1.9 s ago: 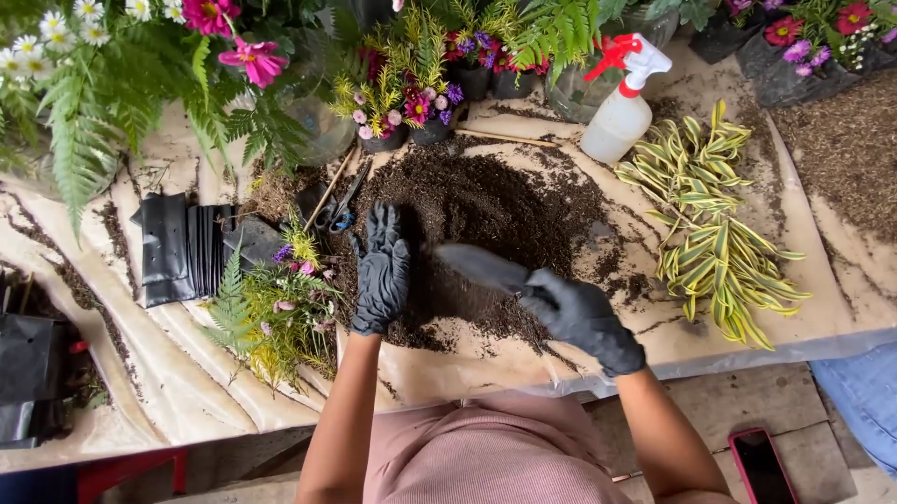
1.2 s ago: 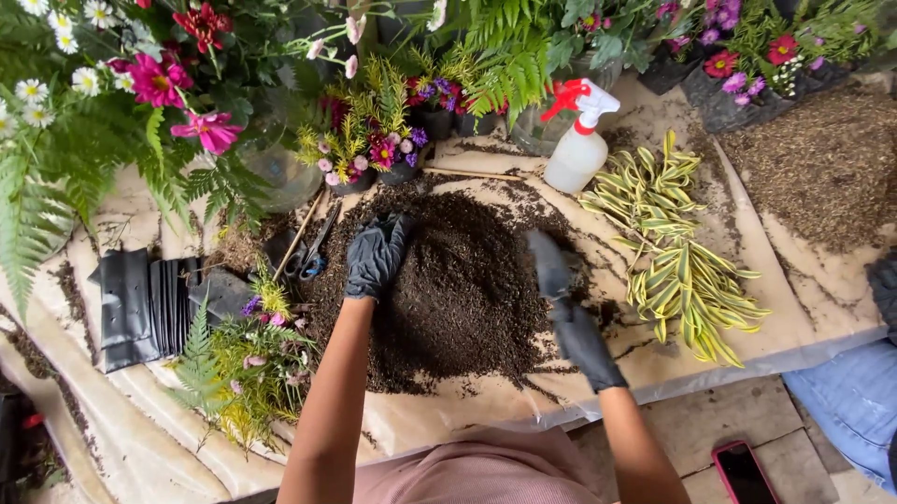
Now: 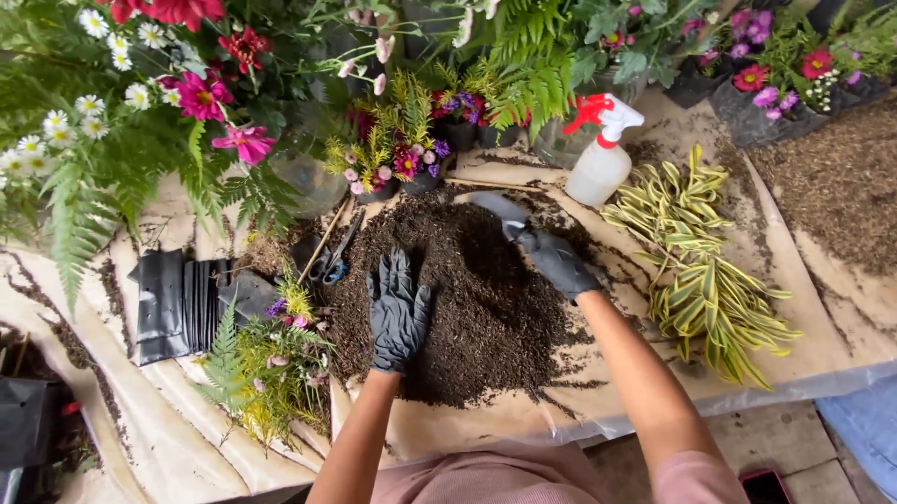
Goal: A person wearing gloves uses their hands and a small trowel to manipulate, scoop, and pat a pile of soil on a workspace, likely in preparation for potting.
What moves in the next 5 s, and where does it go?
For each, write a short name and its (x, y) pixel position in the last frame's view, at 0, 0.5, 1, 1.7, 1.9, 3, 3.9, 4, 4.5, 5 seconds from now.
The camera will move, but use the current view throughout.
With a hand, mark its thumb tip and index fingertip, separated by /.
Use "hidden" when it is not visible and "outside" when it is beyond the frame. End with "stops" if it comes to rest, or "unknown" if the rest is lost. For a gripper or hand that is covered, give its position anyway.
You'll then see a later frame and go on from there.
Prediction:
small dark hand trowel: (507, 213) (444, 203) (459, 237) (544, 225) (512, 246) (569, 293) (471, 209) (460, 205) (445, 202) (471, 204)
left hand: (429, 287)/(408, 250) (420, 289)/(402, 254) (420, 282)/(393, 251) (416, 292)/(400, 251) (418, 295)/(403, 254) (448, 281)/(435, 245) (425, 304)/(393, 269) stops
right hand: (555, 256)/(557, 242) (469, 211)/(472, 189) (493, 221)/(492, 214) (565, 249)/(565, 242) (532, 280)/(530, 273) (552, 314)/(558, 334) (511, 214)/(507, 198) (503, 202)/(495, 188) (476, 209)/(477, 199) (505, 211)/(504, 192)

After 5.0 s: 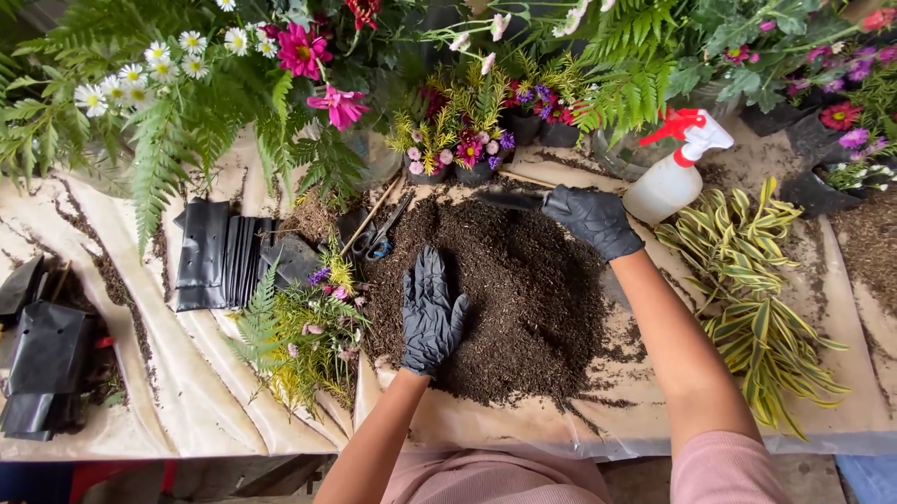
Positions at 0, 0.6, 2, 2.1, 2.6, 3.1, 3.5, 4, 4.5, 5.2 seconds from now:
small dark hand trowel: (521, 202) (557, 189) (538, 220) (551, 223) (554, 237) (551, 239) (574, 258) (604, 279) (661, 289) (683, 347)
right hand: (556, 214)/(558, 195) (574, 209)/(591, 185) (575, 222)/(573, 206) (595, 212)/(594, 204) (584, 262)/(590, 234) (592, 259)/(595, 239) (598, 276)/(614, 261) (610, 312)/(619, 310) (653, 335)/(669, 342) (692, 383)/(690, 385)

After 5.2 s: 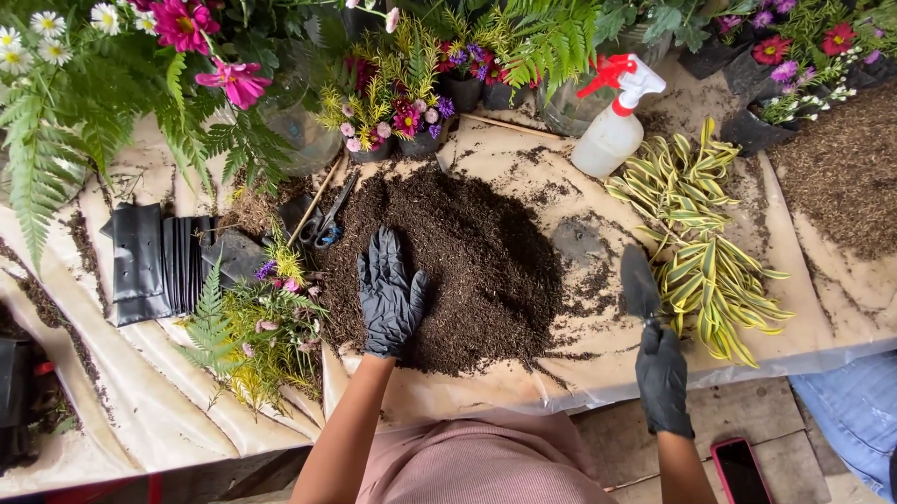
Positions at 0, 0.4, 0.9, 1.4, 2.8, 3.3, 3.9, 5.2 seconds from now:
small dark hand trowel: (641, 294) (552, 298) (550, 247) (593, 278) (519, 187) (467, 179) (432, 176) (459, 161)
pile of dark soil: (446, 272) (444, 274) (444, 275) (444, 273) (460, 274) stops
left hand: (421, 271)/(392, 233) (424, 274)/(397, 234) (429, 276)/(405, 229) (548, 272)/(525, 217) (402, 214)/(384, 204) (394, 209)/(370, 203) (379, 211)/(354, 201) (425, 222)/(419, 238)
right hand: (651, 327)/(650, 330) (554, 330)/(538, 344) (570, 289)/(569, 286) (602, 319)/(612, 319) (555, 206)/(552, 188) (498, 187)/(503, 181) (453, 192)/(461, 179) (484, 175)/(495, 168)

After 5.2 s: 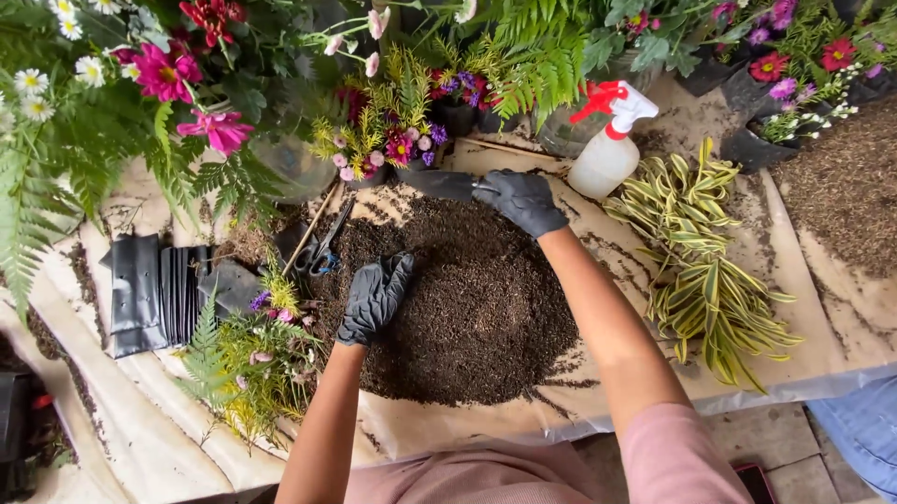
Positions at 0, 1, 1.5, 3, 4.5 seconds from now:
small dark hand trowel: (451, 185) (588, 258) (592, 274) stops
left hand: (417, 248)/(412, 262) (391, 265)/(392, 245) (457, 331)/(432, 258) (445, 314)/(429, 260) (323, 231)/(306, 240)
right hand: (478, 197)/(490, 189) (598, 297)/(610, 293) (450, 339)/(458, 264) (437, 316)/(433, 263) (436, 281)/(443, 238)

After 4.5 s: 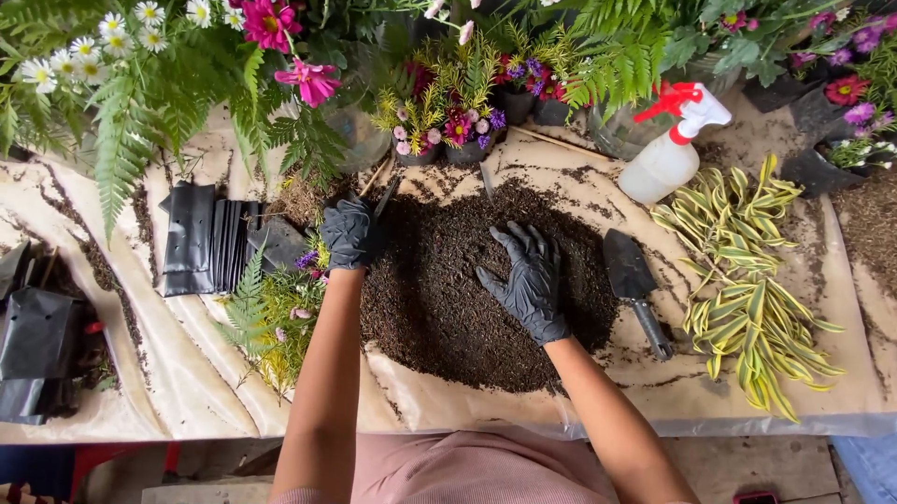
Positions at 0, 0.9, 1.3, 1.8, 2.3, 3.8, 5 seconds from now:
blue-handled scissors: (373, 214) (339, 225) stops
left hand: (369, 206)/(351, 213) (424, 203)/(430, 208) (483, 305)/(474, 219) (463, 262)/(463, 244) (460, 275)/(456, 247) (470, 312)/(462, 244) (459, 283)/(450, 247)
right hand: (478, 268)/(491, 227) (454, 246)/(447, 237) (515, 313)/(513, 229) (493, 280)/(499, 242) (502, 309)/(512, 238) (486, 306)/(487, 246) (577, 306)/(606, 278)

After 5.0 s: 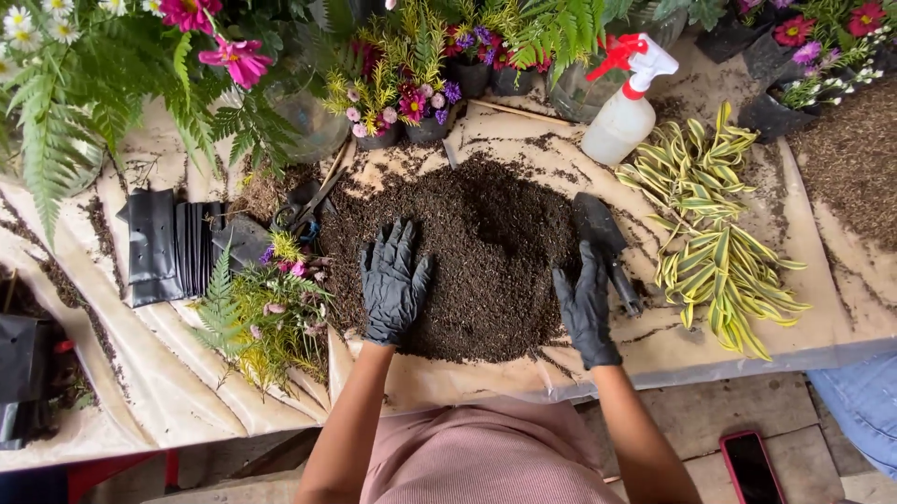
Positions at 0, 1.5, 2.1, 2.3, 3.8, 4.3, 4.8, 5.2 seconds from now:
left hand: (427, 257)/(416, 222) (410, 259)/(409, 227) (413, 258)/(410, 227) (414, 258)/(411, 228) (437, 246)/(426, 219) (441, 278)/(411, 219) (438, 275)/(404, 220) (444, 257)/(446, 229)
right hand: (549, 268)/(575, 238) (496, 231)/(499, 212) (443, 270)/(444, 227) (451, 260)/(459, 234) (461, 268)/(461, 238) (509, 270)/(533, 228) (512, 222)/(508, 213) (449, 265)/(454, 238)

